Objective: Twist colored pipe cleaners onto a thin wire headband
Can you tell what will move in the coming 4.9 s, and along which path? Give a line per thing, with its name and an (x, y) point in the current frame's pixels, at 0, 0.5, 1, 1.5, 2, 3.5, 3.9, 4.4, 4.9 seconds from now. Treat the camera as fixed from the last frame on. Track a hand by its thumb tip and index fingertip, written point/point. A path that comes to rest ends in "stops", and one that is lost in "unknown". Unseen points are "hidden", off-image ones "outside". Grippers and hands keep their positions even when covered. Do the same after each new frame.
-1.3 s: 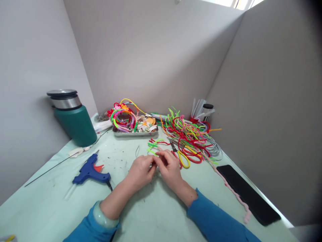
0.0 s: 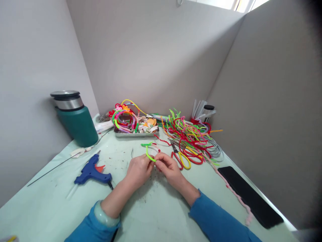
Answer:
lime green pipe cleaner: (148, 153) (143, 154) (157, 195) (176, 188) (159, 200) (163, 201) (174, 200) (180, 189) (156, 197)
left hand: (151, 162)/(153, 163) (151, 160)/(153, 161) (151, 156)/(154, 156) (152, 156)/(155, 156) (154, 157)/(156, 157) (154, 157)/(155, 156) (156, 159)/(158, 159) (153, 156)/(155, 155) (154, 158)/(155, 158)
right hand: (157, 162)/(155, 163) (158, 163)/(153, 163) (161, 158)/(157, 159) (156, 160)/(154, 161) (156, 161)/(153, 161) (158, 159)/(156, 162) (158, 159)/(156, 164) (158, 156)/(158, 156) (160, 158)/(158, 151)

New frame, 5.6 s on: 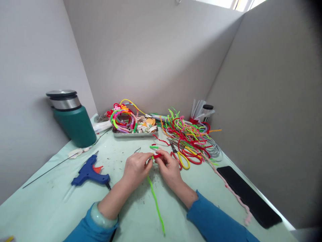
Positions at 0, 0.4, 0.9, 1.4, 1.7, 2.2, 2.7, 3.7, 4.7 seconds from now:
lime green pipe cleaner: (154, 194) (156, 180) (160, 180) (161, 180) (164, 176) (162, 172) (153, 151) (160, 152) (149, 154)
thin wire headband with colored wraps: (158, 156) (159, 155) (159, 154) (161, 152) (162, 150) (162, 150) (161, 151) (154, 148) (156, 151)
left hand: (150, 159)/(153, 155) (154, 157)/(154, 153) (154, 159)/(151, 151) (153, 158)/(150, 152) (153, 156)/(154, 159) (156, 161)/(156, 157) (153, 160)/(157, 162) (151, 155)/(153, 155) (149, 158)/(151, 163)
right hand: (159, 159)/(156, 153) (159, 159)/(157, 151) (159, 158)/(158, 150) (156, 156)/(158, 161) (158, 154)/(160, 157) (159, 155)/(160, 159) (160, 155)/(158, 156) (158, 159)/(154, 164) (153, 166)/(150, 172)

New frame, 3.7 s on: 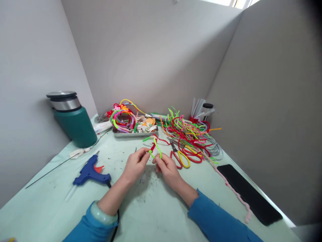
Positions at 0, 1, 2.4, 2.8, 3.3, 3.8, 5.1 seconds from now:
lime green pipe cleaner: (159, 151) (149, 153) (154, 151) (155, 149) (159, 150) (156, 154) (172, 148)
thin wire headband with colored wraps: (153, 147) (155, 150) (163, 152) (158, 159) (159, 159) (159, 150) (154, 145)
left hand: (151, 154)/(153, 154) (149, 157)/(151, 162) (155, 159)/(159, 158) (153, 163)/(156, 163) (154, 163)/(155, 160) (151, 161)/(153, 163) (149, 153)/(151, 153)
right hand: (158, 158)/(154, 163) (153, 165)/(150, 171) (161, 150)/(159, 158) (162, 152)/(159, 156) (160, 154)/(158, 156) (155, 162)/(155, 165) (157, 159)/(154, 153)

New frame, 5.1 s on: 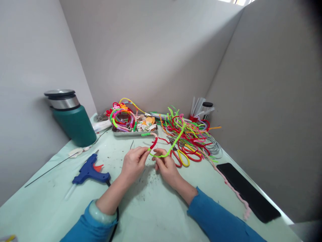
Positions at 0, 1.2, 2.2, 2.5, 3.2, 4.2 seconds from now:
lime green pipe cleaner: (172, 147) (170, 174) (163, 174) (162, 170) (153, 154) (147, 145)
thin wire headband with colored wraps: (154, 144) (160, 150) (166, 152) stops
left hand: (149, 152)/(150, 152) (152, 156)/(153, 154) (154, 159)/(159, 154) (157, 159)/(159, 162) (155, 155)/(154, 159) (155, 158)/(162, 154)
right hand: (156, 158)/(154, 152) (162, 152)/(161, 153) (160, 153)/(154, 153) (160, 153)/(154, 150) (159, 154)/(153, 150) (161, 152)/(155, 154)

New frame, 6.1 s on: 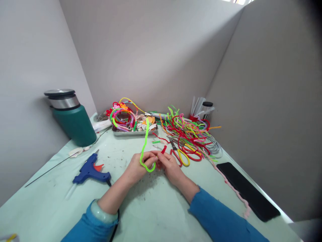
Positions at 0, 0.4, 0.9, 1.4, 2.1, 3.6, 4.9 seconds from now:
lime green pipe cleaner: (143, 153) (158, 176) (153, 177) (156, 198) (153, 195) (150, 172) (139, 150)
thin wire headband with colored wraps: (164, 150) (164, 149) (158, 146) (158, 155) (156, 153) (156, 155) (162, 153)
left hand: (157, 158)/(157, 164) (157, 160)/(158, 164) (154, 156)/(155, 156) (153, 157)/(155, 157) (152, 155)/(153, 154) (152, 154)/(150, 155) (149, 157)/(153, 146)
right hand: (159, 153)/(152, 152) (159, 153)/(152, 153) (154, 159)/(153, 163) (156, 158)/(154, 154) (158, 156)/(157, 158) (155, 160)/(153, 162) (162, 153)/(160, 155)

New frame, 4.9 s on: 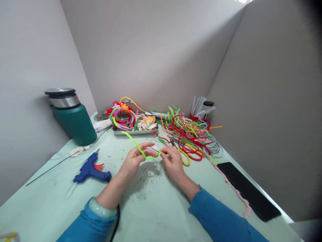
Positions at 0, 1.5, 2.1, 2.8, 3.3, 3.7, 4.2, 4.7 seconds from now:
lime green pipe cleaner: (139, 149) (131, 188) (133, 189) (132, 186) (153, 147) (150, 151) (147, 152) (146, 157)
left hand: (149, 156)/(153, 145) (155, 156)/(154, 156) (155, 156)/(153, 155) (152, 156)/(152, 158) (153, 154)/(153, 148) (151, 150)/(151, 155) (155, 158)/(152, 158) (157, 163)/(153, 161)
right hand: (162, 152)/(160, 155) (159, 156)/(157, 156) (158, 158)/(155, 160) (157, 160)/(155, 163) (156, 160)/(154, 164) (154, 163)/(154, 168) (155, 163)/(154, 167) (157, 164)/(157, 166)

